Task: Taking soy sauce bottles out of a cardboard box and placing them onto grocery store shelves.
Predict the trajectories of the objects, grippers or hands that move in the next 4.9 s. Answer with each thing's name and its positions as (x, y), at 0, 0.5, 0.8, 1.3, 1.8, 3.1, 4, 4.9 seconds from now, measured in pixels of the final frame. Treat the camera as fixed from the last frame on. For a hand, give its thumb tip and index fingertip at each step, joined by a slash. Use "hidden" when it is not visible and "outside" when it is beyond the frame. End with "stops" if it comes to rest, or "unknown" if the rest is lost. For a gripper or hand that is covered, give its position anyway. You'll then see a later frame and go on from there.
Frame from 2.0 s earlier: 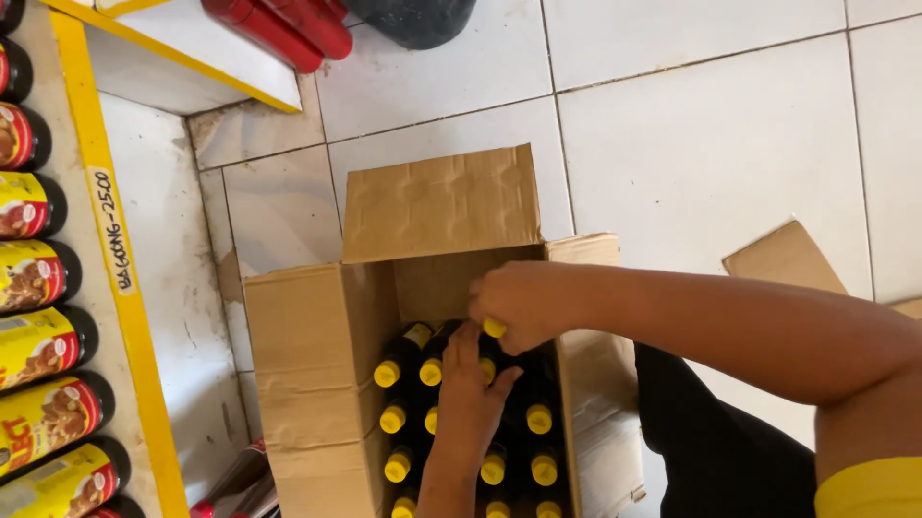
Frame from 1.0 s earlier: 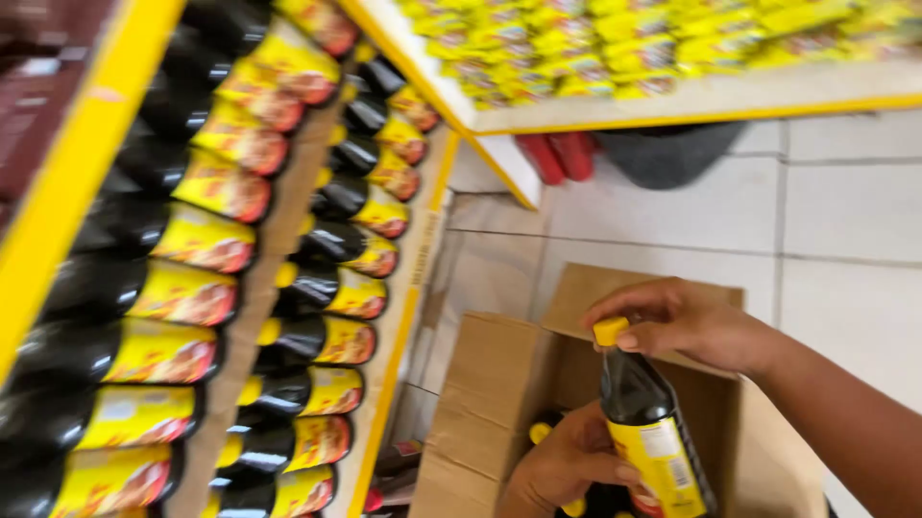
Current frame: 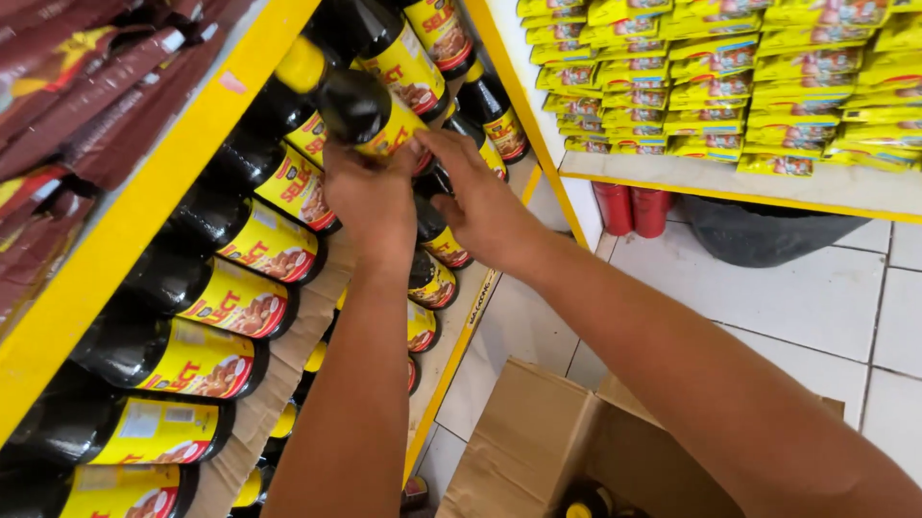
yellow-capped soy sauce bottle: (363, 115) (345, 101) (350, 87) (370, 108) hidden (342, 105) stops
yellow-capped soy sauce bottle: outside outside outside outside outside (735, 504) (462, 295) (288, 156)
left hand: (410, 141)/(368, 132) (396, 124)/(337, 111) (396, 117)/(324, 110) (422, 181)/(385, 148) outside outside/(680, 439) (475, 322)/(421, 301) (347, 193)/(300, 194)
right hand: (441, 202)/(422, 129) (435, 212)/(402, 150) (490, 278)/(463, 234) (644, 461)/(630, 440) outside (723, 431)/(660, 388) (516, 351)/(511, 266) (366, 210)/(350, 140)

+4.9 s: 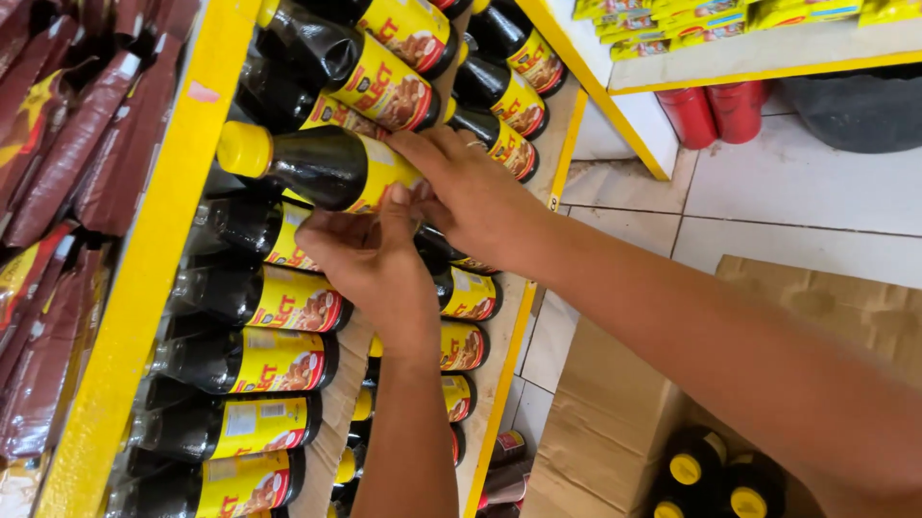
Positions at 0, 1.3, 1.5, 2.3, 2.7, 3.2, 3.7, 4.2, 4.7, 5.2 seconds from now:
yellow-capped soy sauce bottle: (331, 168) (363, 156) (376, 159) stops
yellow-capped soy sauce bottle: (753, 489) (753, 489) (753, 489) (797, 486) (793, 486) (610, 386) (356, 310) (330, 238) (388, 230) hidden
left hand: (397, 196)/(350, 205) (405, 176)/(348, 187) (543, 306)/(516, 306) outside/(730, 457) outside/(789, 471) (661, 433)/(619, 381) (428, 295)/(352, 290) (388, 232)/(336, 246) (444, 250)/(392, 257) outside
right hand: (419, 209)/(390, 138) (583, 350)/(552, 310) (704, 411)/(682, 381) (814, 498)/(768, 446) (793, 438)/(741, 402) (698, 450)/(675, 367) (461, 341)/(440, 268) (507, 374)/(476, 341) (601, 451)/(568, 413) (738, 501)/(716, 474)

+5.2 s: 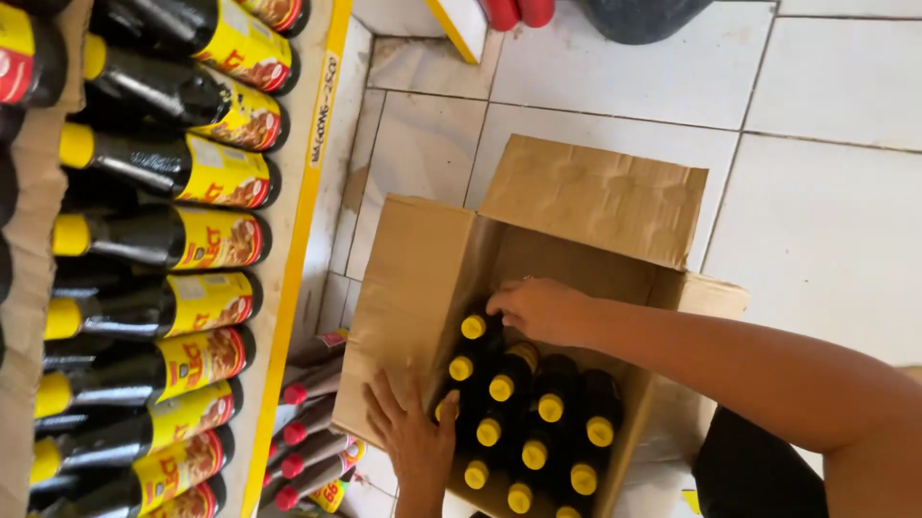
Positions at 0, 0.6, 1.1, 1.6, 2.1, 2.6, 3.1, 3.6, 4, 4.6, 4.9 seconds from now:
yellow-capped soy sauce bottle: (481, 328) (493, 359) outside hidden outside outside outside outside outside outside outside
left hand: (452, 392)/(414, 362) (479, 397)/(419, 357) (507, 432)/(429, 376) (422, 432)/(375, 377) (184, 389)/(75, 334) outside (25, 174)/outside (17, 195)/outside (15, 193)/outside outside (3, 152)/outside
right hand: (504, 325)/(490, 309) (499, 339)/(483, 313) (436, 407)/(455, 350) (390, 416)/(372, 353) (221, 365)/(195, 279) (102, 251)/(30, 201) (306, 349)/(279, 325) (395, 370)/(380, 351) (425, 381)/(416, 364) (503, 378)/(500, 368) (522, 364)/(518, 355)

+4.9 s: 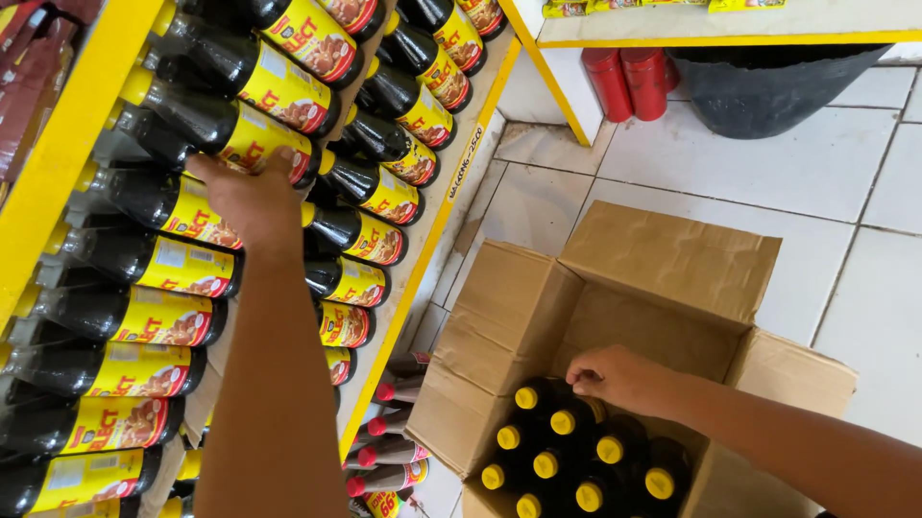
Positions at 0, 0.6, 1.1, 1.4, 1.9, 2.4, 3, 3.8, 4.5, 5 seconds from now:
yellow-capped soy sauce bottle: (230, 132) (246, 135) hidden hidden hidden (205, 120) stops
yellow-capped soy sauce bottle: (666, 469) (666, 469) (666, 469) (666, 469) (643, 433) (519, 351) (361, 359) (214, 202) (233, 196) (216, 201)
left hand: (285, 148)/(214, 150) (299, 158)/(243, 159) (569, 402)/(573, 390) (617, 449)/(607, 401) (643, 439)/(633, 408) (474, 368)/(453, 324) (379, 388)/(313, 361) (243, 227)/(185, 217) (248, 211)/(189, 198) (235, 217)/(163, 208)
right hand: (574, 389)/(572, 383) (574, 392)/(573, 385) (616, 407)/(604, 404) (653, 422)/(646, 421) (675, 428)/(624, 409) (560, 386)/(547, 323) (401, 375)/(378, 319) (242, 228)/(238, 200) (287, 222)/(273, 163) (303, 237)/(278, 186)

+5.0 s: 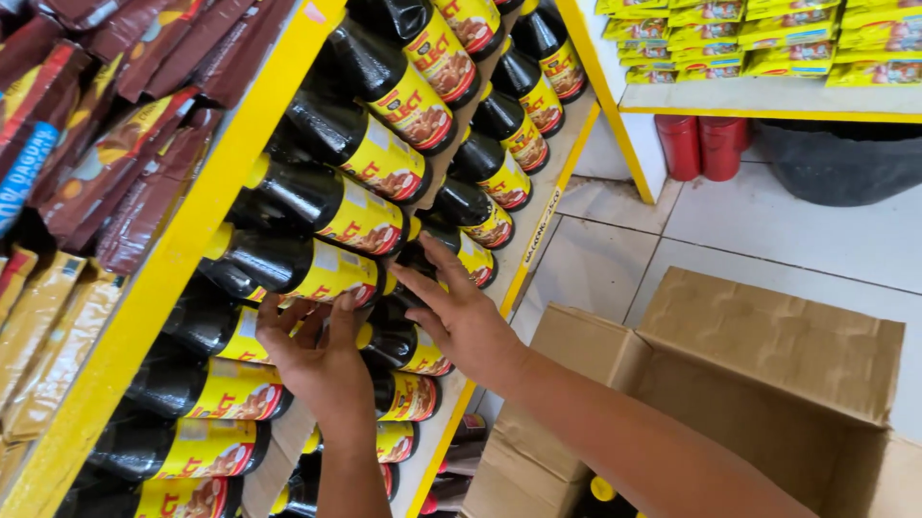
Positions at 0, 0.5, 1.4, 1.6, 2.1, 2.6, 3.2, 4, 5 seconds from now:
yellow-capped soy sauce bottle: (303, 269) (345, 264) stops
open cardboard box: (713, 446) (713, 446) (690, 506) (698, 490) (681, 488) (704, 503) (690, 480) (734, 497) (734, 497)
right hand: (412, 318)/(397, 269) (579, 434)/(564, 414) outside outside outside outside outside outside outside

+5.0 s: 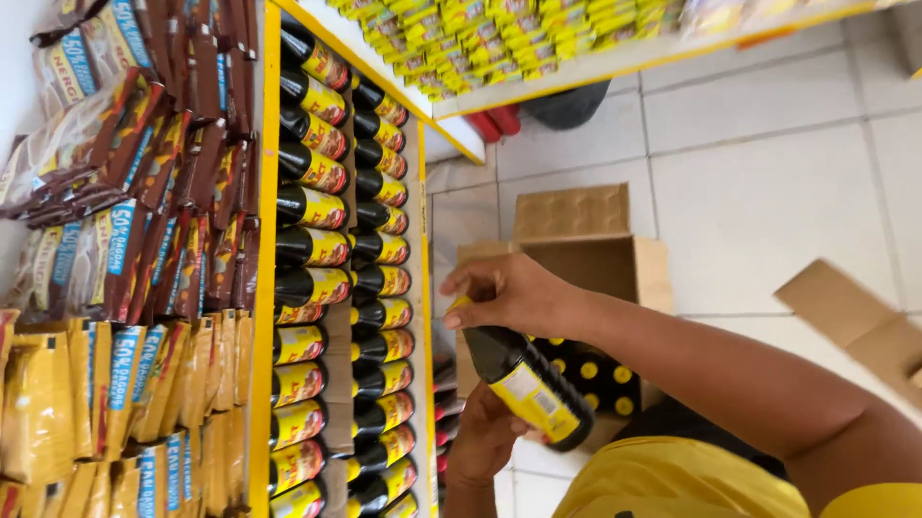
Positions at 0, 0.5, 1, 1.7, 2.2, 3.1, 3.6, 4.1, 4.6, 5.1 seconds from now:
yellow-capped soy sauce bottle: (521, 381) (397, 356) (308, 342) (290, 321) stops
yellow-capped soy sauce bottle: (558, 341) (558, 341) (558, 341) (558, 341) (558, 341) (540, 343) (504, 363) (448, 379) (417, 389) (307, 409)
left hand: (523, 424)/(525, 365) (431, 376)/(389, 349) (351, 340)/(302, 338) (326, 329)/(293, 336) (340, 324)/(317, 340) (540, 382)/(529, 364) (537, 370)/(501, 339) (451, 390)/(432, 349) (437, 396)/(420, 373) (333, 389)/(305, 389)
right hand: (452, 320)/(452, 302) (443, 368)/(416, 327) (357, 341)/(328, 309) (334, 327)/(324, 304) (381, 342)/(368, 322) (541, 345)/(533, 332) (482, 344)/(478, 320) (504, 385)/(485, 361) (467, 386)/(455, 353) (353, 380)/(333, 359)

